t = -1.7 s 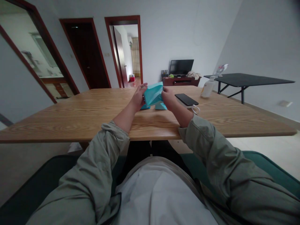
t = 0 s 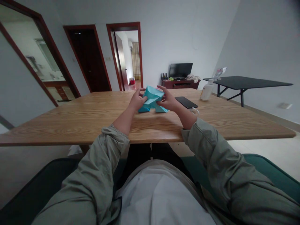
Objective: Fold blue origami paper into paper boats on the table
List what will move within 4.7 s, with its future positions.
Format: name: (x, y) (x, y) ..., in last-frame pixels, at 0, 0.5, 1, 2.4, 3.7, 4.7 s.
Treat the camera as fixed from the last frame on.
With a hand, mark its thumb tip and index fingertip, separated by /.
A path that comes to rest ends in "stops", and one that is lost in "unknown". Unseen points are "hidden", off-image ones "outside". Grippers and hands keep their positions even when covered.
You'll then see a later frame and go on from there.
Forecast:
light blue origami paper: (153, 96) (152, 106) (153, 119) (152, 101) (154, 93) (157, 90)
left hand: (146, 99)/(146, 91) (149, 101)/(149, 97) (150, 116)/(152, 111) (148, 100)/(145, 100) (153, 97)/(148, 91) (159, 101)/(157, 87)
right hand: (157, 103)/(156, 89) (157, 108)/(155, 106) (160, 122)/(159, 120) (156, 102)/(158, 92) (156, 99)/(153, 98) (150, 97)/(152, 82)

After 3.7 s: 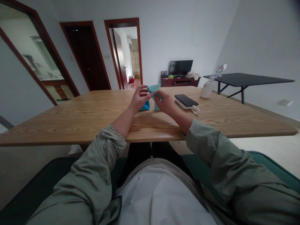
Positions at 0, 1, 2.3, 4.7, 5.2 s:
light blue origami paper: (154, 90) (156, 87) (146, 96) (153, 88) (152, 94)
left hand: (152, 94)/(147, 89) (159, 98)/(156, 84) (145, 91)/(146, 87) (151, 89)/(149, 91) (148, 85)/(153, 88)
right hand: (155, 97)/(152, 96) (149, 94)/(151, 79) (154, 102)/(148, 89) unknown

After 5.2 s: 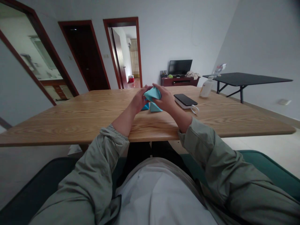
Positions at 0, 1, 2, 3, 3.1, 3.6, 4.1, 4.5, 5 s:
light blue origami paper: (152, 94) (152, 86) (152, 80) (145, 108) (145, 107) (147, 98) (148, 97) (146, 101) (150, 106)
left hand: (148, 85)/(153, 88) (151, 91)/(148, 91) (153, 90)/(150, 86) (143, 107)/(141, 105) (142, 106)/(140, 105) (144, 103)/(142, 96) (145, 101)/(144, 98) (145, 105)/(142, 104) (147, 110)/(149, 104)
right hand: (152, 97)/(153, 84) (156, 90)/(159, 86) (157, 91)/(152, 85) (154, 107)/(152, 99) (152, 109)/(151, 102) (153, 102)/(155, 102) (151, 105)/(151, 104) (153, 106)/(153, 100) (152, 105)/(156, 101)

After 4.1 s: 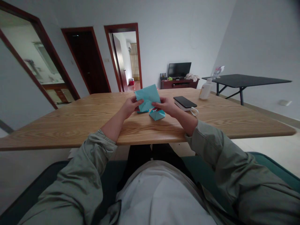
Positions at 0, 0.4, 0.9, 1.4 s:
light blue origami paper: (148, 97) (146, 101) (150, 106) (151, 110)
left hand: (144, 101)/(144, 98) (145, 105)/(141, 104) (147, 111)/(149, 105) (153, 111)/(150, 107)

